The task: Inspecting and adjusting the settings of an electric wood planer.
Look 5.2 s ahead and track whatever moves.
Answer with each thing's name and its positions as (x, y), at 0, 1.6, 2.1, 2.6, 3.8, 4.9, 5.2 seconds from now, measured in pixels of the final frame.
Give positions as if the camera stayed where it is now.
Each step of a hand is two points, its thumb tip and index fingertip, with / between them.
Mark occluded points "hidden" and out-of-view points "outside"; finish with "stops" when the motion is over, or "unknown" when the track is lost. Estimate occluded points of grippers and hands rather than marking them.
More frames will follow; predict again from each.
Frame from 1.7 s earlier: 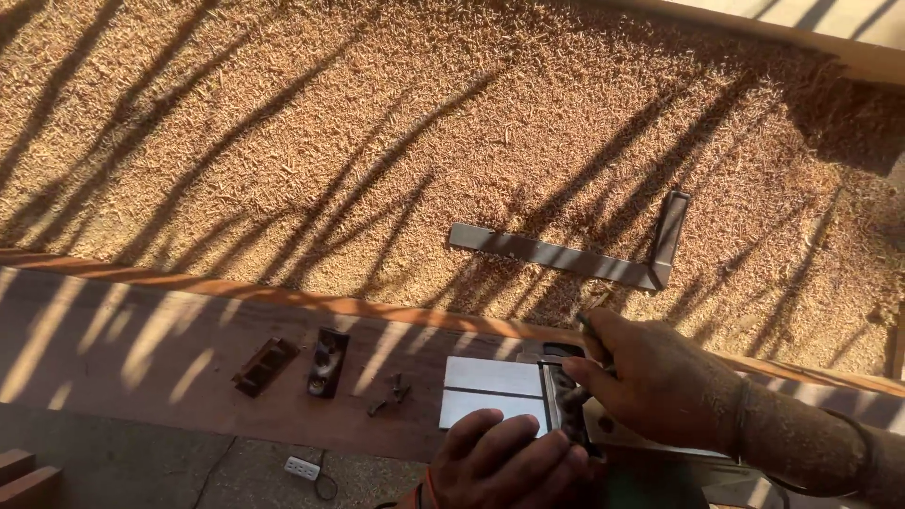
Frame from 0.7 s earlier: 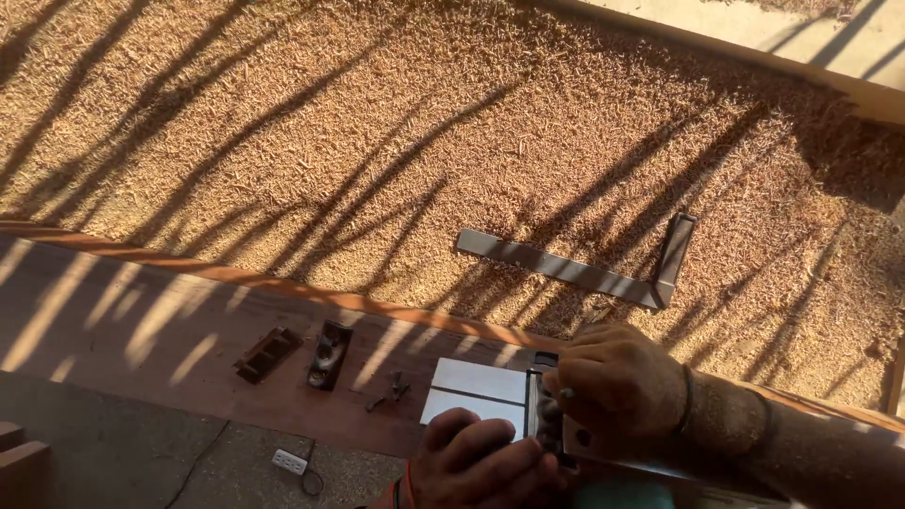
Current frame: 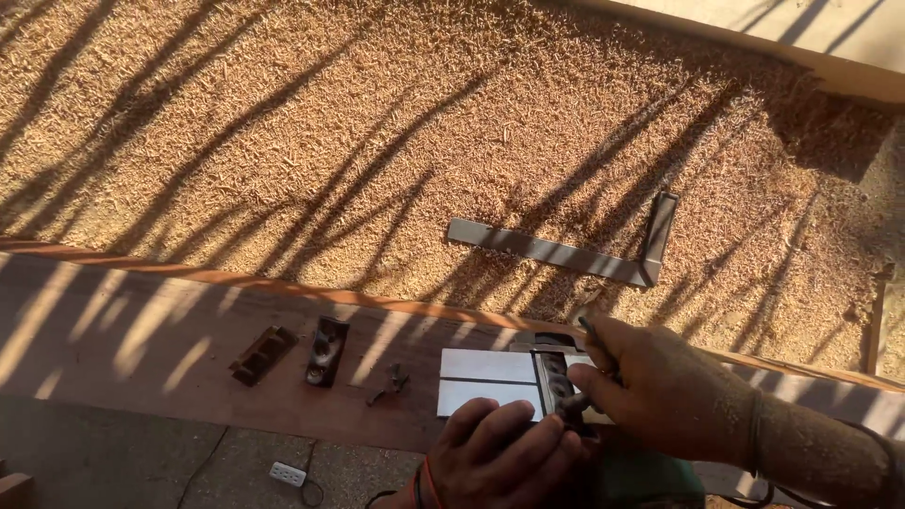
green electric planer with metal sole: (597, 413) (587, 413) (612, 429) (612, 429) (656, 425) (636, 398) (627, 387)
T-handle socket wrench: (591, 339) (587, 388) (817, 348) hidden (804, 416) (850, 437) (850, 437)
left hand: (567, 455)/(567, 436) (548, 454)/(560, 439) (450, 465)/(444, 443) (445, 395)/(444, 373) (562, 392)/(561, 381) (545, 351)/(537, 335) (519, 324)/(523, 317)
right hand: (568, 376)/(607, 366) (613, 419)/(576, 409) (843, 311)/(833, 299) unknown

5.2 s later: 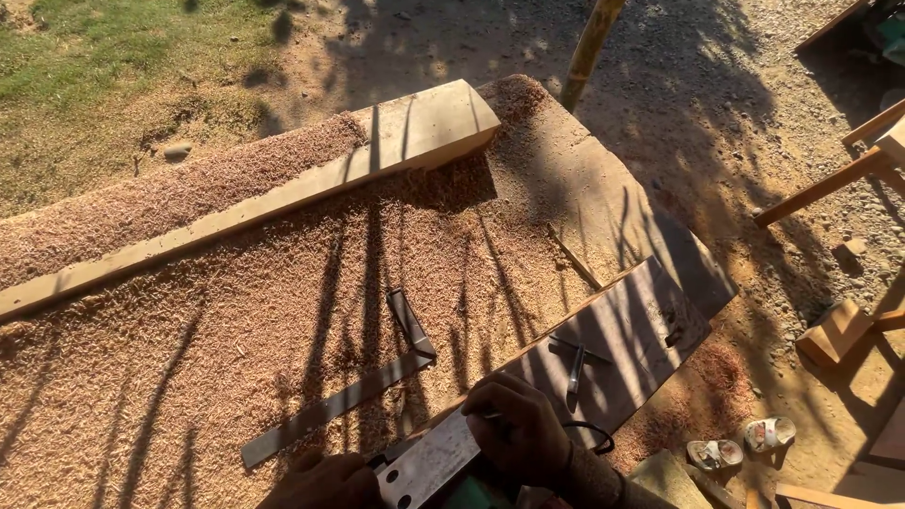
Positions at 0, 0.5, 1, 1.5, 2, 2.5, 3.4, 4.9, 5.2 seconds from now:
left hand: (364, 501)/(368, 490) (372, 502)/(371, 489) (375, 502)/(372, 488) (386, 485)/(384, 478) (377, 479)/(377, 464) (375, 471)/(376, 456) (377, 476)/(378, 461) (378, 481)/(367, 482) (377, 478)/(362, 484)
right hand: (473, 422)/(471, 411) (473, 422)/(472, 412) (471, 421)/(471, 411) (476, 410)/(475, 399) (481, 398)/(477, 386) stops

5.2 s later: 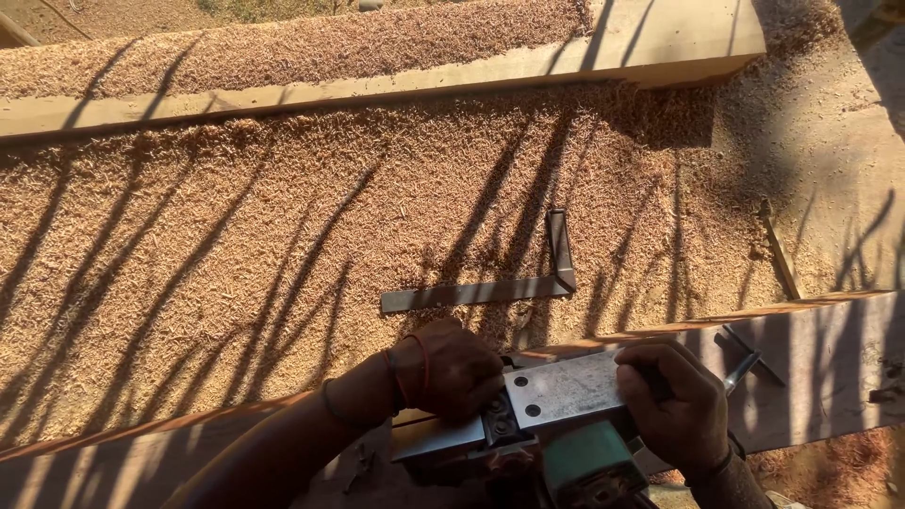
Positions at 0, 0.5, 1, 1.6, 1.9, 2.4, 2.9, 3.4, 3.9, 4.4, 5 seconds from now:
green electric planer with metal sole: (546, 420) (543, 418) (546, 407) (545, 407) (546, 407) (547, 408) (543, 405) (544, 408) (543, 407) (544, 408) (540, 400)
left hand: (494, 385)/(476, 382) (492, 382)/(487, 374) (492, 380)/(491, 369) (491, 381)/(477, 372) (492, 379)/(479, 372) (496, 377)/(475, 377) (492, 380)/(489, 363) (498, 376)/(479, 368) (495, 376)/(471, 366) (490, 378)/(486, 356) (487, 369)/(483, 356)

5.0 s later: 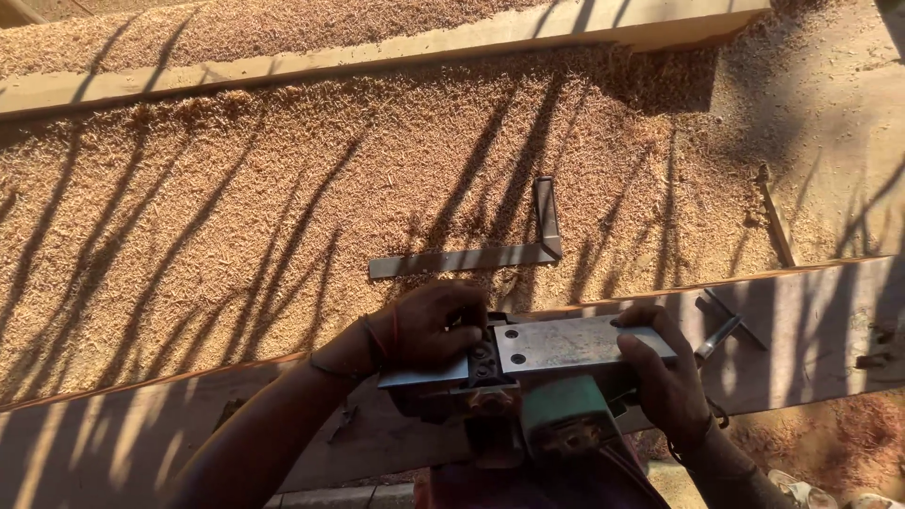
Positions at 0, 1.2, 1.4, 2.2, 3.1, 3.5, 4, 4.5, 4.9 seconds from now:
green electric planer with metal sole: (534, 373) (584, 388) (581, 389) (583, 390) (585, 383) (583, 378) stops
left hand: (478, 340)/(475, 327) (535, 360)/(531, 354) (543, 357)/(512, 351) (517, 324)/(493, 329) (414, 435)/(405, 416) (317, 458)/(279, 442) (300, 455)/(258, 446) (445, 457)/(440, 438) (424, 443)/(420, 426)
right hand: (627, 340)/(623, 326) (677, 345)/(667, 332) (676, 346)/(665, 332) (673, 346)/(662, 332) (676, 344)/(665, 338) (674, 344)/(662, 333) (674, 350)/(663, 337) (683, 345)/(667, 338) (680, 345)/(667, 338)

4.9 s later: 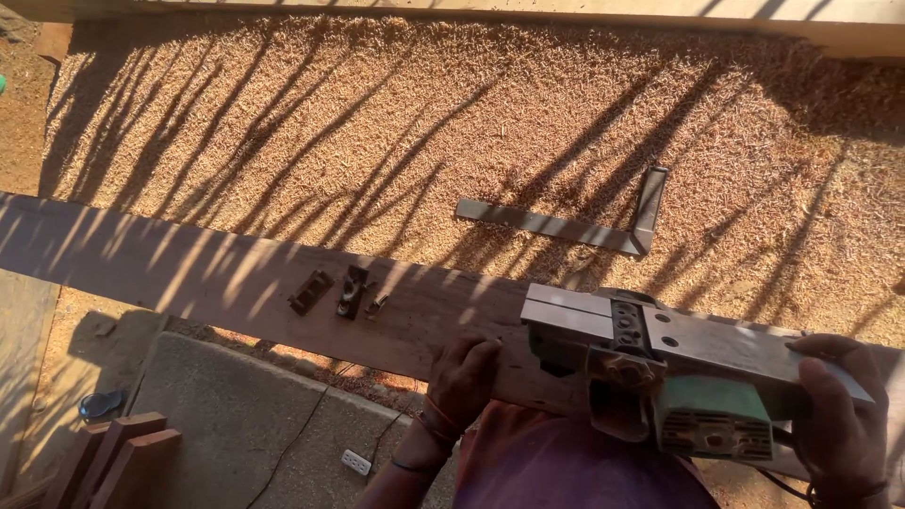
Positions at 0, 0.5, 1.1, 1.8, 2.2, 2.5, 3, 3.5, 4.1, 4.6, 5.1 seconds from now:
left hand: (495, 359)/(496, 342) (495, 360)/(481, 336) (616, 332)/(618, 324) (643, 328)/(628, 315) (627, 332)/(621, 319) (626, 326)/(626, 318) (633, 334)/(634, 320) (635, 333)/(640, 322) (638, 332)/(643, 316) (641, 328)/(648, 313) (643, 330)/(655, 312)
right hand: (816, 367)/(803, 358) (810, 363)/(799, 355) (806, 359)/(798, 343) (840, 367)/(879, 325) (712, 359)/(742, 313) (709, 357)/(738, 314) (701, 358)/(734, 316) (697, 355)/(732, 311) (699, 351)/(735, 307) stops

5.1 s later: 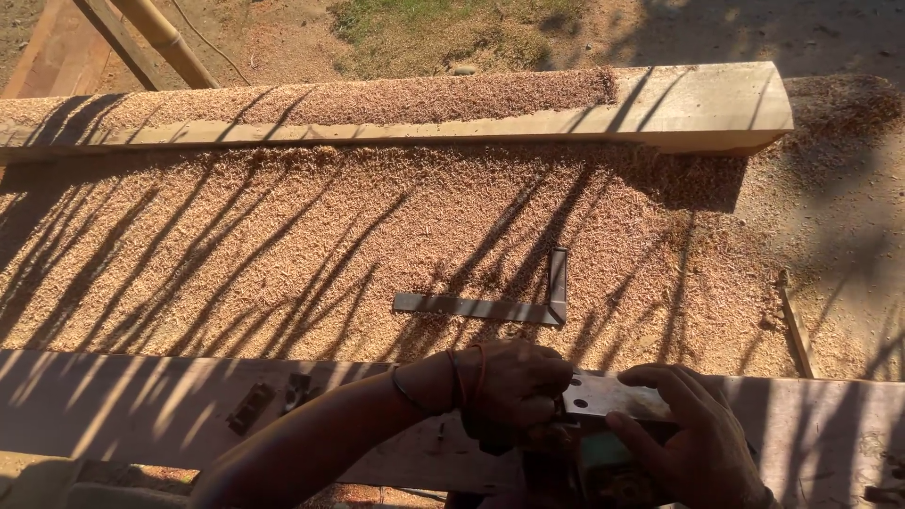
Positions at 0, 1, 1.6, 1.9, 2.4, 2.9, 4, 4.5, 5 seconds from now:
left hand: (558, 405)/(567, 388) (558, 409)/(551, 398) (560, 400)/(546, 395) (556, 414)/(548, 401) (552, 413)/(544, 402) (548, 413)/(539, 402) (470, 367)/(459, 364) (430, 437)/(420, 427) (521, 391)/(520, 385)
right hand: (609, 416)/(627, 374) (605, 422)/(620, 377) (606, 424)/(621, 384) (610, 429)/(622, 387) (610, 427)/(622, 386) (608, 428)/(621, 387) (611, 435)/(623, 392) (603, 436)/(620, 392) (597, 437)/(613, 394)

